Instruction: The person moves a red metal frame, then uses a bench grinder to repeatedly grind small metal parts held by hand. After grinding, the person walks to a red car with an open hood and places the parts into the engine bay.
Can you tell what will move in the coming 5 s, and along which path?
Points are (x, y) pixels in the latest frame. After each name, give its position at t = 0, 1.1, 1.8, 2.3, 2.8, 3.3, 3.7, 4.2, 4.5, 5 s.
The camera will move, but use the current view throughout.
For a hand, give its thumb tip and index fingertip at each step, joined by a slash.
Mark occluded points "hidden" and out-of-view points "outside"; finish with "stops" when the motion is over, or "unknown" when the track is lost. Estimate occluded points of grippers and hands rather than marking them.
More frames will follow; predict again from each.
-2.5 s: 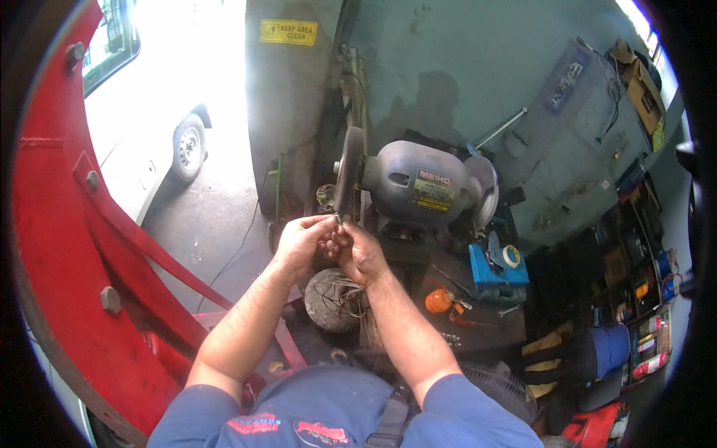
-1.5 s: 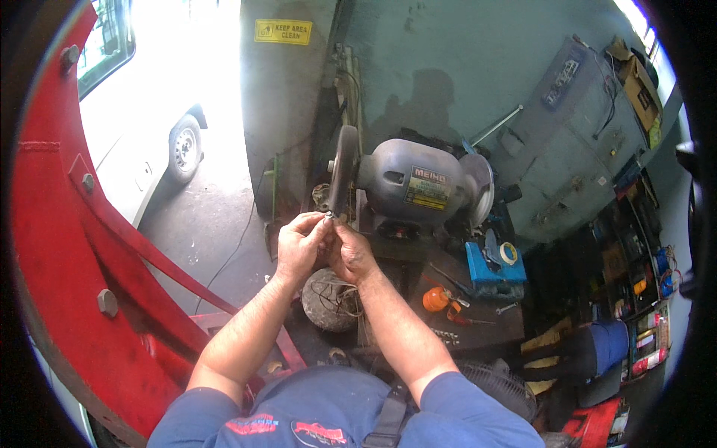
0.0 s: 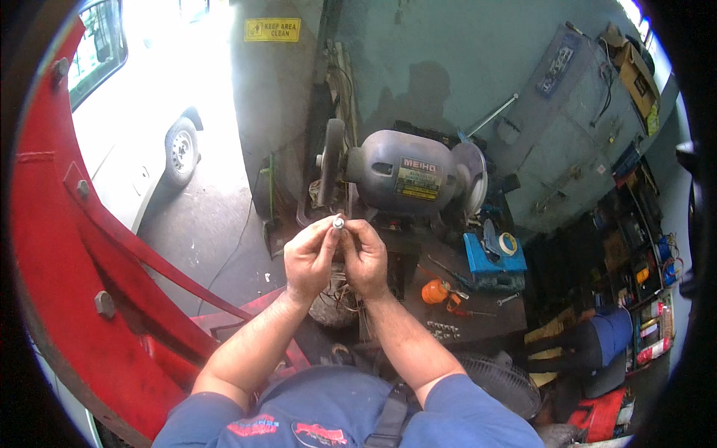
small metal bolt: (338, 223) (339, 252) hidden hidden hidden hidden hidden hidden hidden hidden
bunch of small metal bolts: (443, 330) (443, 330) (443, 330) (428, 325) (434, 318) (407, 334) (381, 348) (300, 403) outside outside
left hand: (336, 229)/(337, 218) (329, 247)/(340, 250) (377, 218)/(352, 210) (355, 277)/(343, 284) (387, 324)/(389, 339) (405, 320)/(414, 324) (380, 333)/(381, 344) (300, 374)/(306, 386) outside outside
right hand: (341, 232)/(340, 225) (348, 265)/(350, 257) (435, 329)/(465, 331) (414, 323)/(424, 321) (423, 315)/(426, 318) (412, 319)/(414, 315) (460, 310)/(462, 307) (475, 286)/(478, 286) (388, 372)/(390, 369) outside

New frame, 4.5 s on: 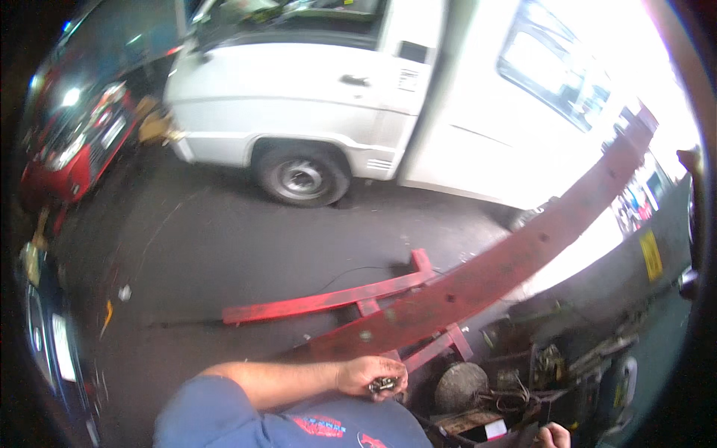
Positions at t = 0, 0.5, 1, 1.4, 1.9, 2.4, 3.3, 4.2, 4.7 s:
bunch of small metal bolts: (383, 384) (239, 426) (186, 425) (111, 374) (96, 358) hidden hidden (72, 145) hidden
left hand: (403, 369)/(397, 387) (238, 405)/(244, 413) (185, 405)/(193, 415) (118, 364)/(122, 369) (104, 346)/(105, 354) (96, 279)/(97, 285) (82, 193)/(84, 194) (70, 153)/(72, 152) (70, 137)/(71, 139)
right hand: (543, 437)/(538, 439) (334, 329)/(340, 324) (345, 311)/(351, 308) (324, 316)/(335, 311) (230, 336)/(240, 335) (216, 266)/(218, 265) (99, 167)/(102, 167) (92, 120)/(93, 120) (85, 123)/(86, 123)

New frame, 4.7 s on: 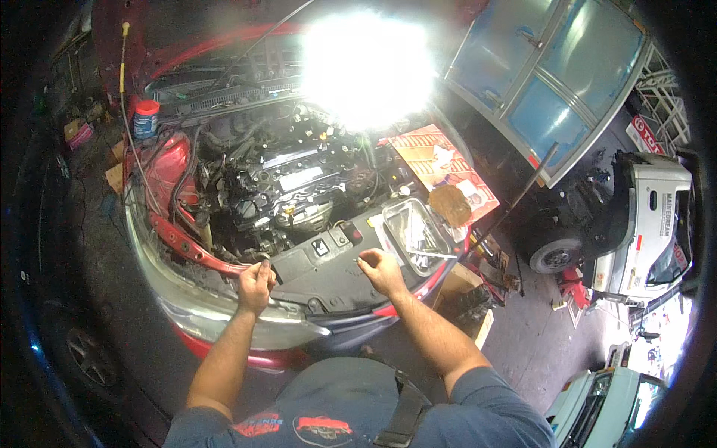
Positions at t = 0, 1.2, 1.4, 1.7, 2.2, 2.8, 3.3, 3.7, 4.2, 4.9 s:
left hand: (265, 261)/(269, 281) (276, 286)/(276, 295) (276, 284)/(277, 293) (276, 284)/(277, 292) (276, 283)/(277, 293) (254, 333)/(272, 343) outside outside outside unknown
right hand: (360, 261)/(363, 258) (327, 191)/(328, 192) (331, 191)/(332, 193) (327, 191)/(331, 192) (320, 190)/(331, 192) (326, 192)/(327, 192) (307, 191)/(310, 188) (321, 401)/(317, 396) outside unknown

